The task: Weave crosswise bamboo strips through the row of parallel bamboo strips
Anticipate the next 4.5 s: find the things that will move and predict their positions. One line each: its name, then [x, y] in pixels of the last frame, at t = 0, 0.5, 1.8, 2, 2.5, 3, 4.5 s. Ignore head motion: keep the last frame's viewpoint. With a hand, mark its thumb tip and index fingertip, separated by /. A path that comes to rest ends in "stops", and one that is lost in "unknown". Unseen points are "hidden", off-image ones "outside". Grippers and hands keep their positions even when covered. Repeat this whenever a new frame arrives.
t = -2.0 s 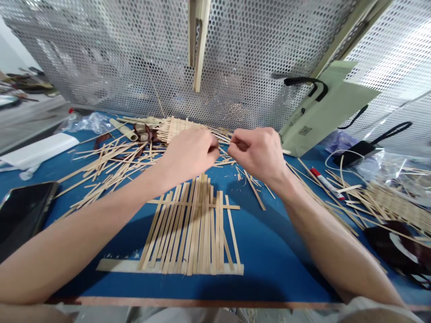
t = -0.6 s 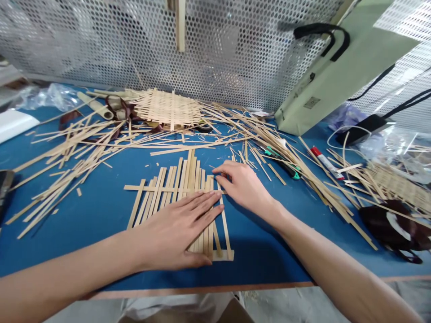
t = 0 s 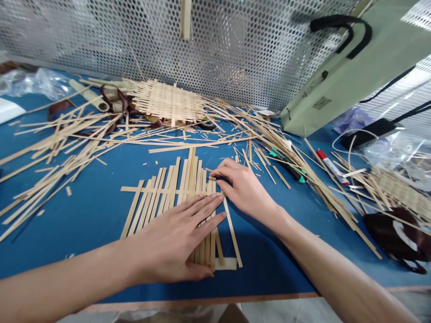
wide tan bamboo strip: [211, 171] [210, 168] [211, 173] [210, 170] [211, 168] [234, 254] [237, 235]
pale narrow bamboo strip: [231, 224] [230, 225] [230, 225] [230, 225] [230, 225] [228, 216] [226, 209]
left hand: [212, 275]/[226, 214] [211, 275]/[215, 222] [208, 273]/[214, 222] [209, 273]/[214, 223] [210, 272]/[215, 223] [210, 273]/[214, 226] [210, 269]/[223, 214]
right hand: [219, 178]/[209, 181] [218, 177]/[208, 178] [217, 175]/[202, 171] [217, 175]/[206, 171] [223, 181]/[214, 177] [223, 260]/[218, 252] [215, 257]/[219, 253]

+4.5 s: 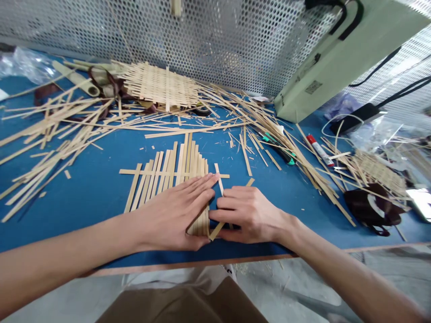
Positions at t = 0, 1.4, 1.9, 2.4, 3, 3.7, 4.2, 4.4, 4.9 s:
wide tan bamboo strip: [232, 209] [224, 162] [225, 167] [242, 189] [258, 224] [257, 238] [247, 203] [245, 194] [239, 198]
pale narrow bamboo strip: [222, 189] [227, 201] [227, 201] [227, 201] [224, 201] [220, 197] stops
left hand: [208, 239]/[219, 193] [207, 244]/[218, 197] [207, 242]/[217, 199] [211, 243]/[217, 197] [212, 240]/[219, 197] [210, 241]/[222, 202] [217, 240]/[218, 218] [217, 241]/[218, 217] [214, 229]/[211, 215]
right hand: [212, 228]/[215, 225] [226, 170]/[215, 161] [227, 207]/[214, 165] [230, 218]/[227, 188] [234, 237]/[226, 223] [229, 238]/[224, 232] [224, 211]/[229, 209] [223, 209]/[225, 197] [225, 213]/[220, 211]

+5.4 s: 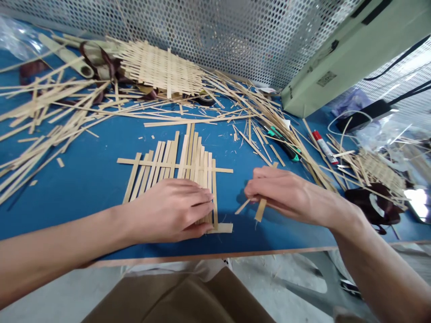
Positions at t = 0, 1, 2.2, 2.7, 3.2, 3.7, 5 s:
wide tan bamboo strip: [267, 192] [247, 185] [298, 108] [255, 103] [231, 120] [223, 131] [248, 151]
pale narrow bamboo strip: [252, 196] [238, 193] [257, 144] [231, 141] [221, 170] [218, 188] [215, 190]
darker tan bamboo strip: [215, 194] [226, 183] [257, 183] stops
left hand: [212, 220]/[212, 210] [214, 219]/[209, 215] [210, 208]/[217, 198] [210, 201]/[213, 162] [210, 201]/[214, 166] [209, 201]/[216, 166] [216, 220]/[222, 209]
right hand: [250, 200]/[245, 205] [232, 193]/[231, 199] [260, 126]/[262, 112] [232, 123]/[233, 115] [218, 147]/[219, 145] [216, 160]/[214, 155] [248, 173]/[242, 158]

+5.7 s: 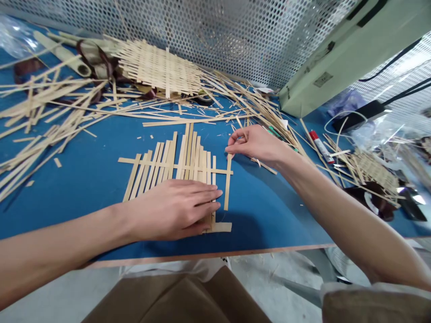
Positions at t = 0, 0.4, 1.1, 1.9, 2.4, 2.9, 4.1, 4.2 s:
wide tan bamboo strip: [242, 128] [235, 131] [235, 132] [227, 135] [222, 139] [229, 144] [256, 166] [255, 171]
darker tan bamboo strip: [228, 180] [244, 176] [221, 185] [219, 194] stops
left hand: [214, 223]/[222, 207] [213, 222]/[220, 208] [213, 220]/[221, 209] [211, 219]/[220, 209] [213, 220]/[217, 209] [214, 219]/[217, 208] [214, 235]/[211, 223] [214, 234]/[212, 222]
right hand: [222, 151]/[230, 150] [230, 151]/[232, 148] [217, 155]/[220, 156] [216, 162]/[219, 164] [216, 163]/[217, 165] [223, 164]/[222, 160] [242, 152]/[240, 137] [241, 156]/[241, 132]

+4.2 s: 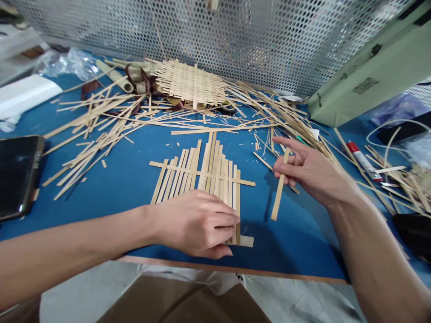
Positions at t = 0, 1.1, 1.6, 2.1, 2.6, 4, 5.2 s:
wide tan bamboo strip: [281, 184] [247, 204] [245, 205] [243, 206] [243, 206] [243, 202] [243, 202]
left hand: [236, 248]/[232, 234] [236, 233]/[237, 221] [237, 233]/[238, 221] [236, 232]/[237, 221] [237, 233]/[238, 220] [223, 261]/[235, 228] [218, 268]/[226, 234]
right hand: [266, 168]/[266, 143] [244, 177]/[242, 169] [241, 179]/[242, 172] [239, 179]/[239, 173] [238, 180]/[239, 173] [274, 201]/[269, 201] [230, 233]/[224, 206]

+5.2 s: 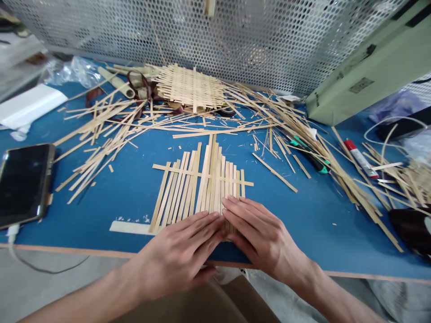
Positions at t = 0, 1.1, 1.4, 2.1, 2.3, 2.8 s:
left hand: [220, 264]/[227, 232] [209, 216]/[209, 196] [209, 213]/[207, 194] [210, 230]/[216, 204] [211, 241]/[220, 209] [209, 252]/[223, 215]
right hand: [231, 231]/[224, 207] [218, 137]/[212, 141] [218, 138]/[212, 141] [222, 140]/[219, 146] [226, 145]/[220, 151] [225, 147]/[219, 152]

